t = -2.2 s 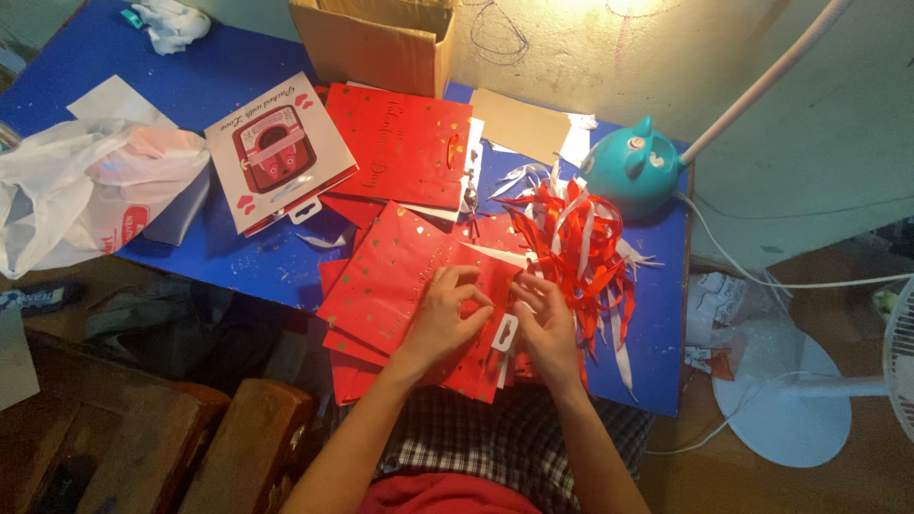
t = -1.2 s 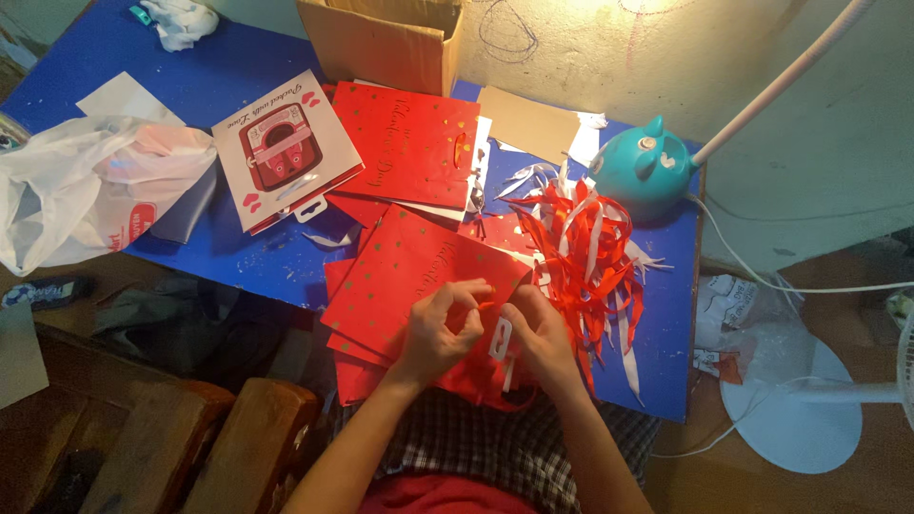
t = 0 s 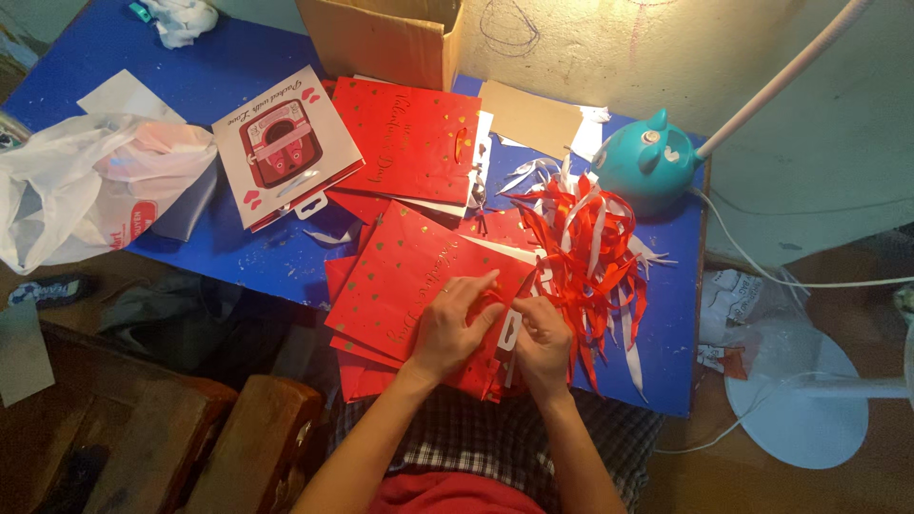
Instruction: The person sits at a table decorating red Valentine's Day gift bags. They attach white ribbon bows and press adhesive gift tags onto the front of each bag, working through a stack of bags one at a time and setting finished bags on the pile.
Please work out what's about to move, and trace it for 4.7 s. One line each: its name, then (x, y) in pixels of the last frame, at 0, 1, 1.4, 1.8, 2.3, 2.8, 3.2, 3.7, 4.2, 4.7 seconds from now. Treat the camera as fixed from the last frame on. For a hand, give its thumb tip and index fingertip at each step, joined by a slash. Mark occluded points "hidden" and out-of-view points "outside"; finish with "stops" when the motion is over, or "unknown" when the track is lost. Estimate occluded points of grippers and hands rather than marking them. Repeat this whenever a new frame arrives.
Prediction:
left hand: (495, 310)/(491, 279) (486, 303)/(486, 290) (501, 303)/(497, 291) (495, 293)/(483, 275) (504, 302)/(494, 288) (483, 288)/(479, 284) (501, 300)/(497, 291) (497, 292)/(483, 272) (508, 307)/(501, 278) (483, 288)/(480, 282)
right hand: (510, 318)/(511, 302) (505, 320)/(510, 311) (504, 322)/(508, 308) (506, 321)/(515, 303) (510, 331)/(510, 329) (511, 324)/(515, 326) (504, 328)/(517, 307) (505, 329)/(512, 302) (528, 339)/(540, 344) (515, 325)/(517, 324)

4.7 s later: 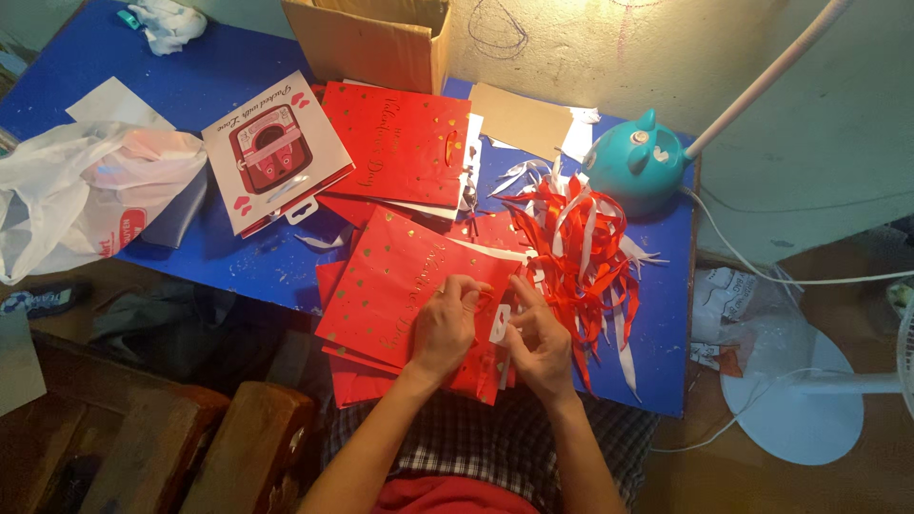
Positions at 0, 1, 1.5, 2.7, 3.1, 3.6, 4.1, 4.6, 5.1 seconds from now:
left hand: (477, 290)/(473, 285) (492, 295)/(475, 277) (493, 304)/(488, 298) (476, 288)/(463, 263) (476, 286)/(470, 270) (483, 287)/(478, 275) (494, 307)/(496, 297) (493, 300)/(491, 284) (496, 304)/(489, 286)
right hand: (510, 327)/(512, 326) (519, 334)/(530, 340) (530, 334)/(530, 333) (511, 321)/(511, 306) (511, 319)/(513, 296) (499, 321)/(507, 299) (523, 323)/(520, 299) (511, 320)/(512, 299) (508, 323)/(509, 302)

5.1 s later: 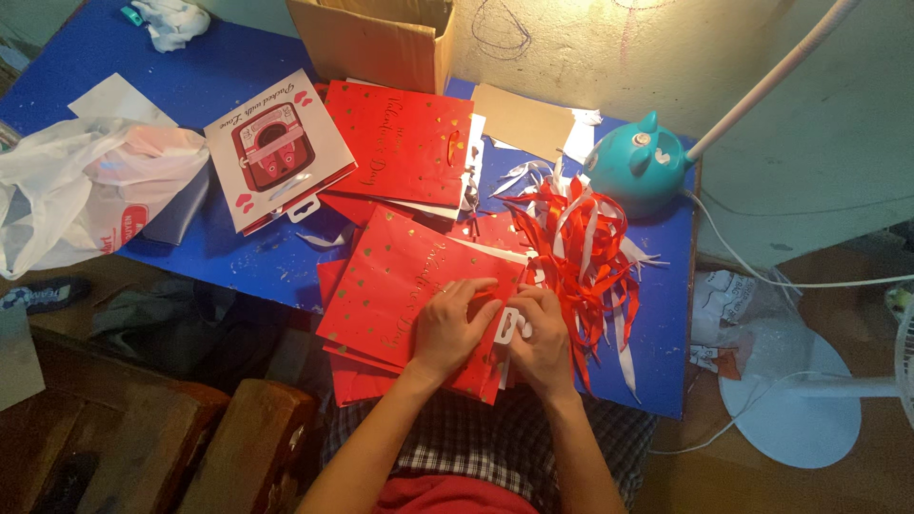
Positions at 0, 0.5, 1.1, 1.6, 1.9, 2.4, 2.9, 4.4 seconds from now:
left hand: (496, 304)/(490, 286) (495, 304)/(491, 285) (496, 302)/(490, 300) (494, 302)/(486, 298) (494, 304)/(490, 291) (494, 302)/(488, 284) (481, 290)/(480, 289) (483, 290)/(479, 286)

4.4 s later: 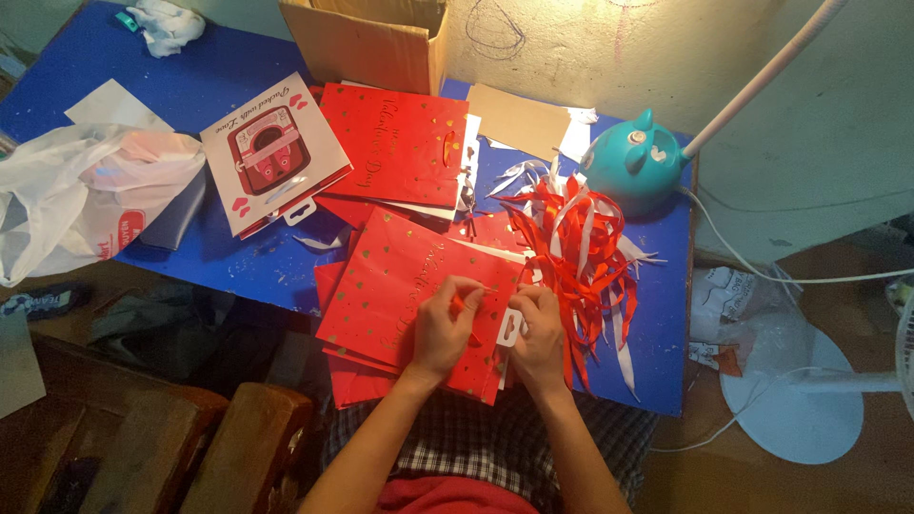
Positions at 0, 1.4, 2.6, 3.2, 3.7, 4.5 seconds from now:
red satin ribbon handle: hidden (366, 307) (381, 304) (393, 302) (400, 309) (412, 302)
left hand: (482, 290)/(477, 287) (493, 302)/(480, 294) (502, 314)/(482, 317) (499, 311)/(477, 320) stops
right hand: (499, 316)/(509, 303) (490, 326)/(494, 306) (495, 324)/(504, 315) (517, 316)/(522, 317) (498, 323)/(506, 318) (505, 325)/(511, 324)

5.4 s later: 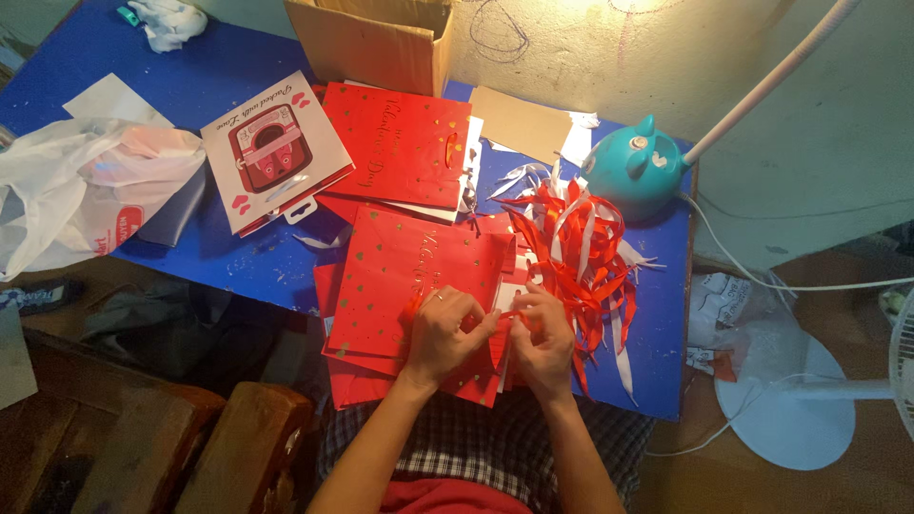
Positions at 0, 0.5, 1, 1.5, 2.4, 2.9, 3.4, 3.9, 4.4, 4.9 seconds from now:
red satin ribbon handle: (497, 323) (506, 329) (507, 330) (513, 336) (514, 343) (517, 348) (511, 346) stops
right hand: (512, 318)/(516, 313) (502, 328)/(508, 317) (494, 329)/(499, 307) (495, 325)/(502, 306) (498, 326)/(500, 314) (505, 322)/(512, 316) (498, 323)/(503, 314) stops

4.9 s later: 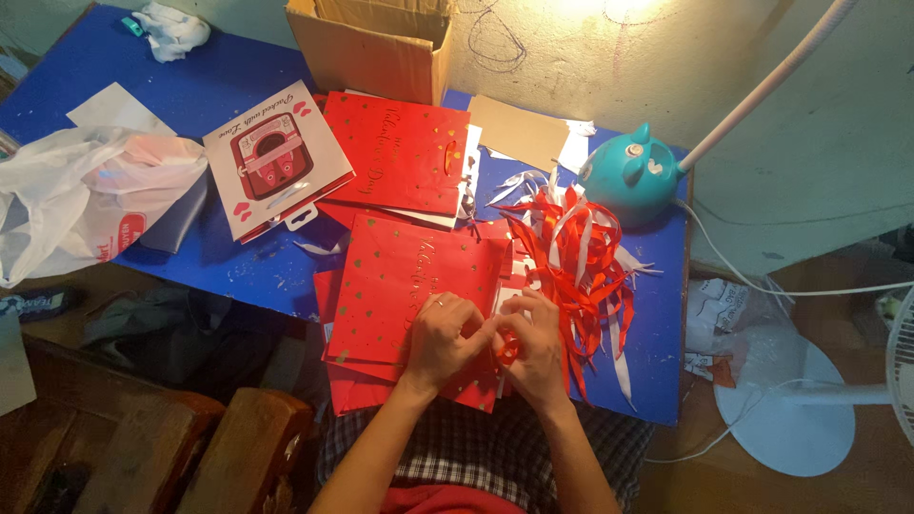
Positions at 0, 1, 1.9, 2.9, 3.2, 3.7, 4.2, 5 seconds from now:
left hand: (496, 320)/(474, 328) (501, 322)/(474, 327) (507, 323)/(478, 328) (508, 324)/(479, 327) (507, 323)/(479, 327) (505, 322)/(478, 325) (480, 324)/(480, 315) (481, 330)/(484, 325)
right hand: (493, 335)/(497, 323) (496, 332)/(500, 322) (507, 331)/(510, 324) (510, 328)/(516, 322) (507, 330)/(514, 316) (496, 333)/(505, 318) (490, 335)/(497, 312) (486, 336)/(494, 313)

